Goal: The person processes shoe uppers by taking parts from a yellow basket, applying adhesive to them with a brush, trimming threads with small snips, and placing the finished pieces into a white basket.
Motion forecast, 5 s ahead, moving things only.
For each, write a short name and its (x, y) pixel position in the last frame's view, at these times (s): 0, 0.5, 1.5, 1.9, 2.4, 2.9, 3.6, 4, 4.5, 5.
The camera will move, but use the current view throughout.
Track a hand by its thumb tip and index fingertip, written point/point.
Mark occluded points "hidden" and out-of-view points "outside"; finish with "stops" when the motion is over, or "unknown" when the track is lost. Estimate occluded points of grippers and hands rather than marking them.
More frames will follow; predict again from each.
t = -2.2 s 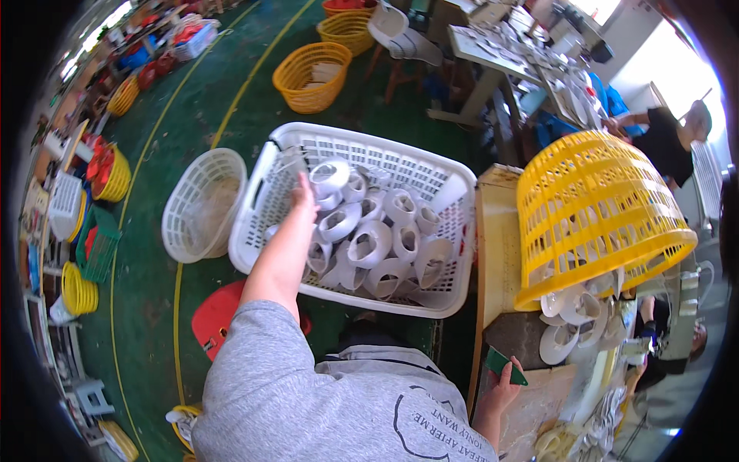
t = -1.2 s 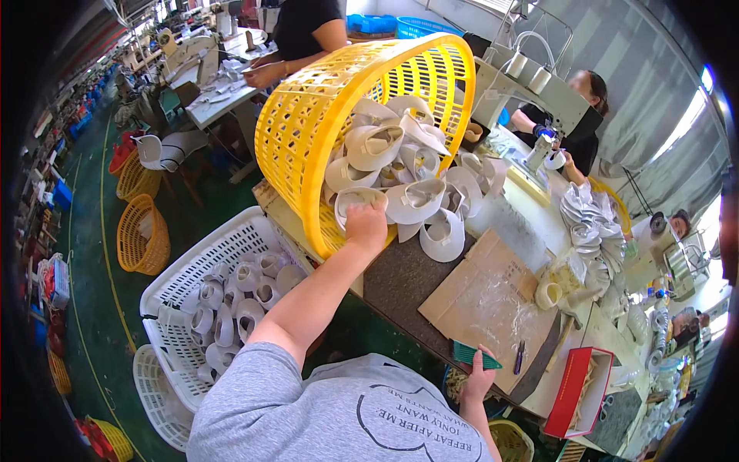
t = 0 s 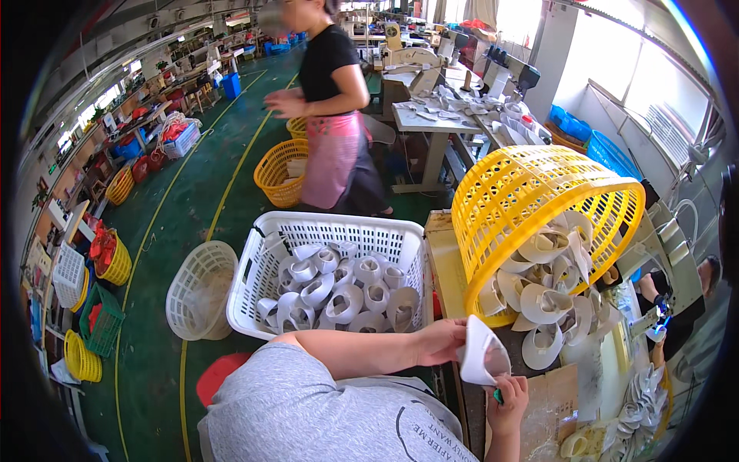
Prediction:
green glue brush: (498, 395) (509, 396) (501, 376) (516, 403) outside (580, 450) (546, 431) (524, 438) (558, 427) (528, 430)
white shoe upper: (484, 352) (498, 352) (497, 367) (506, 411) (490, 403) (547, 411) (544, 414) (541, 417) (556, 416) (533, 417)
left hand: (479, 330)/(490, 330) (485, 324)/(493, 341) (487, 352)/(496, 341) (505, 397)/(498, 404) (490, 389)/(489, 389) (544, 400)/(544, 400) (542, 404)/(543, 404) (535, 409)/(539, 405) (539, 414)/(542, 405) (503, 421)/(501, 418)
right hand: (491, 390)/(494, 379) (497, 387)/(504, 386) (499, 383)/(518, 365) (508, 408)/(524, 404) outside (582, 450)/(586, 449) (547, 433)/(550, 431) (528, 438)/(531, 436) (559, 431)/(565, 428) (536, 429)/(539, 427)

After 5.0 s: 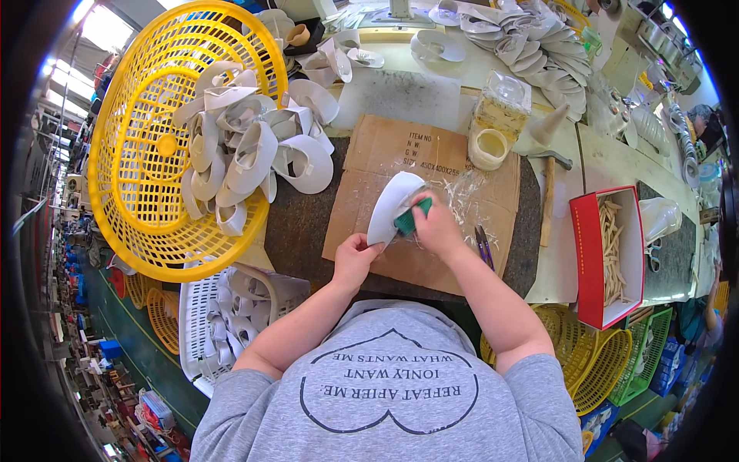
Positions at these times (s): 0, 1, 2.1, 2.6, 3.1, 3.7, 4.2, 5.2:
green glue brush: (412, 217) (523, 158) (398, 255) (510, 194) (501, 147) (416, 183) (407, 231) (362, 199)
white shoe upper: (394, 207) (398, 217) (399, 222) (388, 219) (392, 214) (386, 222) (375, 211) (368, 242)
left hand: (382, 244)/(378, 245) (381, 225)/(371, 222) (370, 239)/(373, 239) (389, 192)/(408, 193) (385, 221)/(396, 215) (366, 222)/(384, 216) (353, 210)/(373, 199) (343, 255)/(357, 255)
right hand: (417, 206)/(418, 200) (528, 150)/(527, 148) (408, 267)/(392, 259) (515, 197)/(519, 186) (506, 143)/(507, 135) (422, 175)/(422, 166) (420, 249)/(413, 246) (362, 194)/(359, 189)

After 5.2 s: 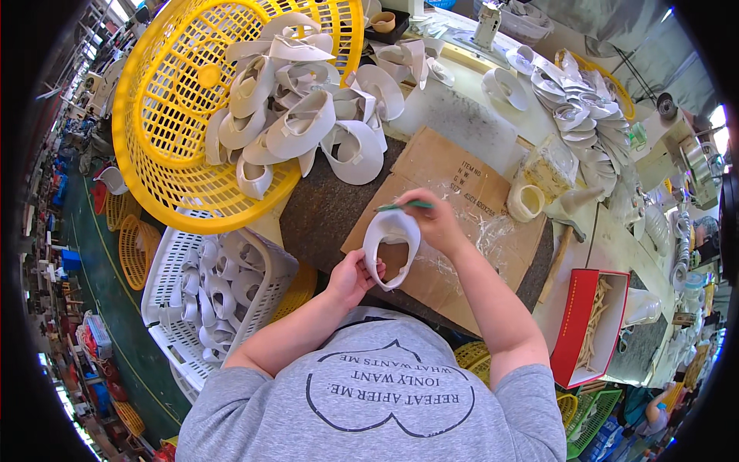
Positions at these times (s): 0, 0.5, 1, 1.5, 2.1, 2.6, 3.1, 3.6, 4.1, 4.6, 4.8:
green glue brush: (406, 206) (444, 269) (444, 246) (400, 231) (372, 133) (408, 220) (456, 264) (467, 287) (474, 301) (489, 276) (484, 274)
white shoe upper: (390, 247) (397, 247) (250, 278) hidden hidden hidden hidden hidden hidden hidden hidden
white shoe upper: (300, 124) (300, 124) (300, 124) (300, 124) (336, 85) (382, 160) (428, 203) (440, 222) (451, 231) (461, 220) (450, 232)
left hand: (362, 251)/(375, 255) (368, 247)/(383, 248) (251, 286)/(248, 284) (253, 267)/(261, 271) (294, 164)/(321, 173) (364, 153)/(367, 142) (407, 182)/(406, 170) (428, 203)/(423, 197) (441, 198)/(435, 198) (448, 245)/(457, 243) (447, 245)/(455, 241)
right hand: (408, 201)/(407, 195) (456, 264)/(454, 267) (458, 236)/(455, 239) (403, 205)/(403, 197) (355, 115)/(361, 111) (398, 189)/(402, 184) (462, 221)/(455, 219) (468, 252)/(464, 246) (474, 272)/(469, 266) (472, 262)/(473, 248) (472, 259)/(483, 246)

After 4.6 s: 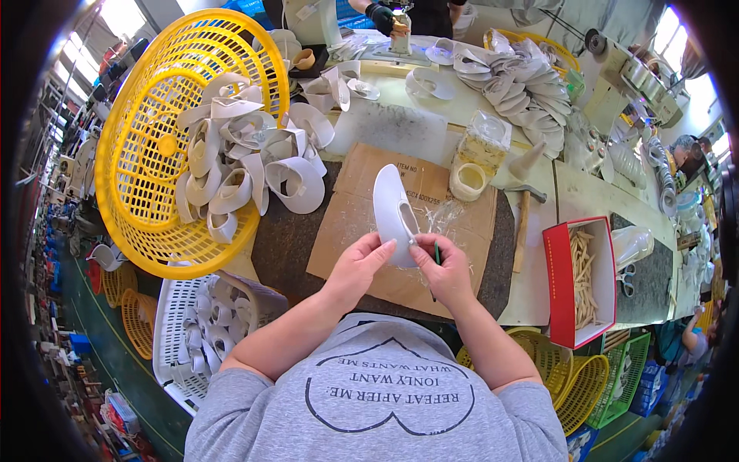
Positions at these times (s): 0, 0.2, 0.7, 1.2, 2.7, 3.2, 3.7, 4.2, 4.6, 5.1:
green glue brush: (438, 259) (428, 257) (426, 249) (466, 262) (442, 272) (439, 279) (445, 282) (443, 288) (440, 295) (463, 282)
white shoe upper: (395, 215) (386, 227) (394, 232) (386, 231) (401, 265) (399, 259) (403, 257) (404, 266) (405, 275) (401, 264)
purple thread snips: hidden hidden hidden (458, 274) (419, 267) (418, 269) (422, 271) (419, 282) (419, 287) (449, 265)
left hand: (385, 240)/(398, 236) (385, 240)/(394, 235) (392, 253)/(397, 249) (374, 239)/(386, 237) (388, 254)/(399, 251) (393, 254)/(401, 252) (392, 254)/(403, 251) (397, 264)/(407, 260) (396, 270)/(407, 266) (389, 265)/(400, 262)
right hand: (415, 249)/(416, 237) (412, 246)/(419, 231) (412, 258)/(413, 248) (460, 269)/(464, 255) (425, 280)/(442, 266) (424, 282)/(442, 275) (427, 283)/(445, 278) (428, 293)/(445, 281) (425, 297)/(440, 290) (441, 281)/(451, 280)

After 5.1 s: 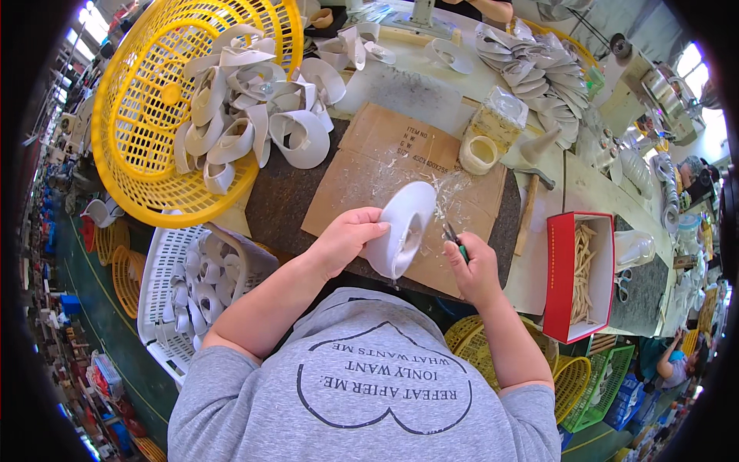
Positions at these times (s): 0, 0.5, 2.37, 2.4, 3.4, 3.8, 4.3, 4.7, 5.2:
green glue brush: (464, 254) (516, 276) (495, 277) (495, 277) (516, 226) (501, 159) (512, 161) (402, 169) (377, 200)
white shoe upper: (401, 229) (367, 229) (359, 222) (359, 222) (356, 188) (365, 161) (369, 165) (368, 167) (369, 172)
purple thread snips: (451, 234) (484, 245) (478, 276) (478, 276) (492, 234) stops
left hand: (388, 227)/(401, 226) (354, 232)/(362, 229) (342, 231)/(355, 222) (342, 229)/(354, 223) (342, 183)/(348, 170) (355, 156)/(361, 141) (363, 158)/(372, 149) (362, 159)/(370, 148) (369, 162)/(369, 153)
right hand: (442, 250)/(451, 251) (484, 255)/(497, 236) (482, 277)/(491, 283) (483, 277)/(493, 283) (523, 207)/(522, 201) (502, 158)/(506, 148) (516, 156)/(518, 153) (407, 168)/(410, 160) (382, 200)/(382, 192)

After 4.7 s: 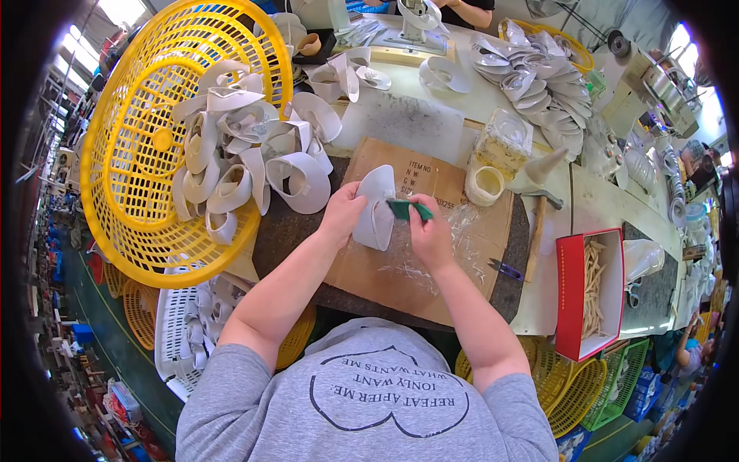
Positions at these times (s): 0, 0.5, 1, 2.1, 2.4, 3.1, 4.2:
green glue brush: (409, 210) (385, 244) (413, 228) (499, 184) (509, 202) (399, 242) (511, 230)
white shoe upper: (374, 208) (376, 217) (386, 217) (382, 228) (387, 227) (389, 233) (392, 232)
left hand: (367, 200)/(374, 187) (375, 207)/(374, 196) (368, 244)/(357, 226) (367, 236)/(350, 234) (370, 238)/(364, 235) (360, 245)/(367, 246) (369, 213)/(387, 213)
right hand: (414, 209)/(416, 200) (391, 243)/(390, 235) (425, 223)/(425, 214) (503, 180)/(506, 175) (514, 197)/(516, 193) (402, 245)/(394, 240) (520, 232)/(528, 226)

